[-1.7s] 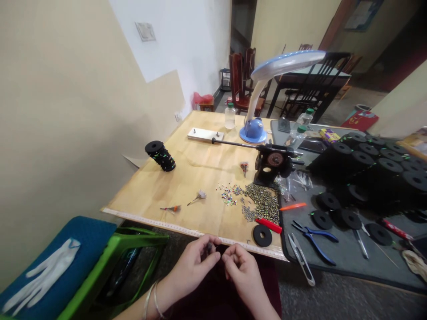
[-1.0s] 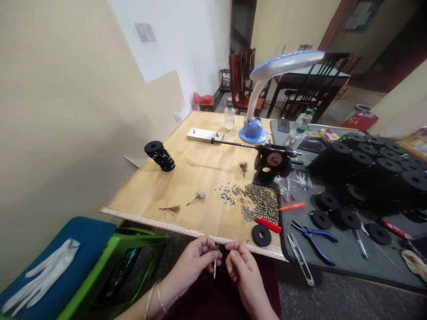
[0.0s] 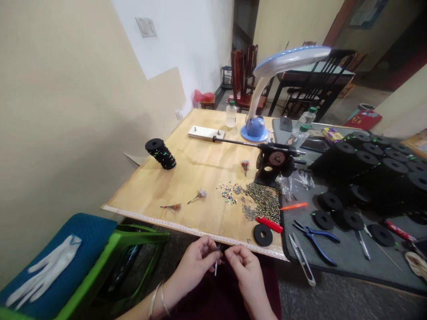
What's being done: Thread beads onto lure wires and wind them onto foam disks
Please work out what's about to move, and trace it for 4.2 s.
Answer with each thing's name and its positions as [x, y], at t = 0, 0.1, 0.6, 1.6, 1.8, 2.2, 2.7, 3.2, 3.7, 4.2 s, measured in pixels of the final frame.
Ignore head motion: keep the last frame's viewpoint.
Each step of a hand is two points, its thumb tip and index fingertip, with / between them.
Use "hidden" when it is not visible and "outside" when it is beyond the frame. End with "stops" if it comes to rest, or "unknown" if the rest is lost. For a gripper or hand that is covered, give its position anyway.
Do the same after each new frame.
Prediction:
left hand: [224, 253]/[216, 254] [224, 254]/[216, 256] [221, 259]/[218, 261] [221, 257]/[216, 259] [221, 257]/[216, 259] [220, 259]/[215, 261] [220, 262]/[219, 264] [223, 262]/[217, 264] [225, 265]/[223, 267] [226, 265]/[224, 268]
right hand: [227, 250]/[226, 259] [225, 251]/[224, 260] [223, 253]/[224, 260] [222, 260]/[225, 274] [222, 261]/[226, 275] [222, 259]/[227, 273] [222, 258]/[221, 262] [223, 259]/[225, 263] [226, 258]/[229, 262] [227, 255]/[231, 262]

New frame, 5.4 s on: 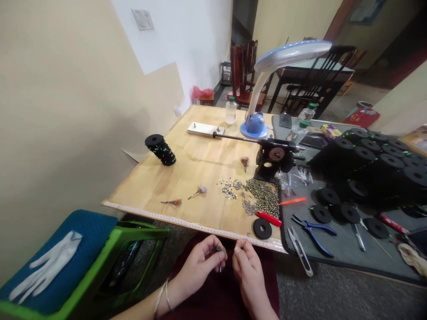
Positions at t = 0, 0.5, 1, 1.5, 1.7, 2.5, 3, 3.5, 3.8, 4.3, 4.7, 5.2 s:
white-stemmed wire bundle with dark beads: [221, 260] [220, 262] [221, 261] [221, 259] [222, 259] [221, 255] [221, 250] [222, 252] [220, 250] [217, 248] stops
left hand: [228, 251]/[223, 256] [227, 258]/[223, 257] [227, 250]/[223, 254] [229, 251]/[223, 255] [228, 250]/[224, 253] [228, 246]/[224, 252] [226, 249]/[225, 247] [228, 247]/[223, 247] [227, 245]/[219, 246] [224, 243]/[216, 245] stops
right hand: [236, 244]/[238, 253] [236, 245]/[238, 253] [236, 245]/[233, 247] [227, 250]/[228, 256] [226, 250]/[229, 256] [224, 253]/[228, 258] [226, 254]/[230, 258] [226, 256]/[228, 260] [225, 251]/[228, 258] [229, 251]/[229, 261] [230, 253]/[227, 265] [230, 256]/[227, 264]

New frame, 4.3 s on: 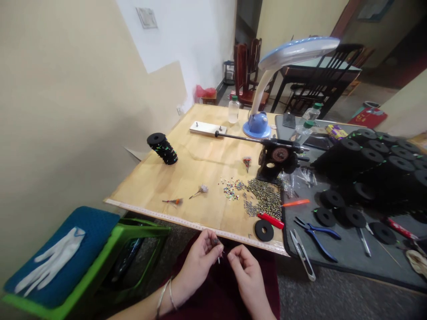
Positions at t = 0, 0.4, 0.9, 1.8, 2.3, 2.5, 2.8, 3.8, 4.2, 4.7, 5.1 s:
right hand: [230, 252]/[230, 262] [231, 254]/[228, 267] [231, 257]/[228, 266] [225, 264]/[222, 273] [229, 258]/[223, 259] [232, 253]/[224, 253] [233, 250]/[225, 253] [235, 253]/[236, 243] [232, 252]/[232, 257] [237, 249]/[233, 250] [234, 252]/[234, 251]

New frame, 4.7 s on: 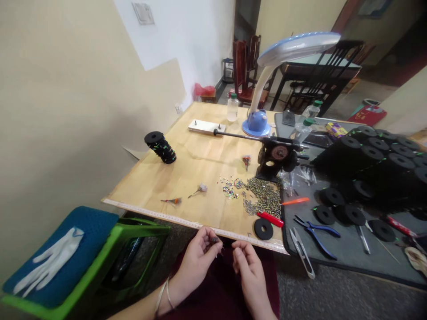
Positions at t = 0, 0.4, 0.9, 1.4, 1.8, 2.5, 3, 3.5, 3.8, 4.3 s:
right hand: [237, 248]/[233, 249] [234, 251]/[233, 250] [234, 248]/[233, 257] [230, 250]/[225, 253] [231, 252]/[231, 247] [233, 247]/[231, 250] [233, 248]/[232, 255] [230, 251]/[231, 261] [227, 255]/[230, 266] [227, 255]/[228, 265]

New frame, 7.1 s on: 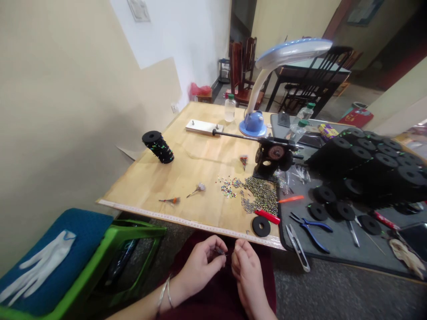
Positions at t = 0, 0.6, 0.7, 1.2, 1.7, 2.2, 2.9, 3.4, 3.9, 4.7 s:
white-stemmed wire bundle with dark beads: [220, 252] [218, 252] [218, 251] [218, 250] [215, 241] [202, 244] [207, 242] [210, 230] [217, 215] hidden
left hand: [226, 259]/[226, 254] [221, 255]/[225, 255] [221, 255]/[224, 255] [225, 252]/[226, 257] [223, 242]/[225, 246] [213, 233]/[215, 236] [227, 235]/[221, 242] [225, 229]/[221, 236] [225, 216]/[224, 220] [247, 188]/[250, 190]
right hand: [236, 242]/[237, 252] [234, 243]/[235, 251] [233, 243]/[235, 251] [231, 243]/[233, 253] [226, 256]/[230, 265] [232, 245]/[233, 254] [232, 240]/[229, 231] [227, 234]/[228, 240] [240, 236]/[239, 241] unknown

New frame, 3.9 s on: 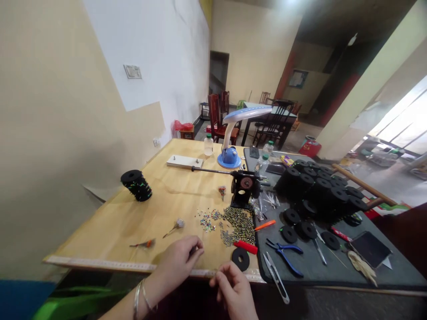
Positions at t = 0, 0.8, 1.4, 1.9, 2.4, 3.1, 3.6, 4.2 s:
white-stemmed wire bundle with dark beads: [194, 252] hidden hidden [189, 235] stops
small metal bead: hidden hidden [229, 217] [211, 269] [206, 268] stops
left hand: [202, 252]/[202, 257] [225, 218]/[228, 220] [227, 221]/[230, 224] [211, 263]/[209, 268] [206, 263]/[206, 267] [207, 260]/[208, 268] [208, 261]/[208, 269] [208, 264]/[209, 272]

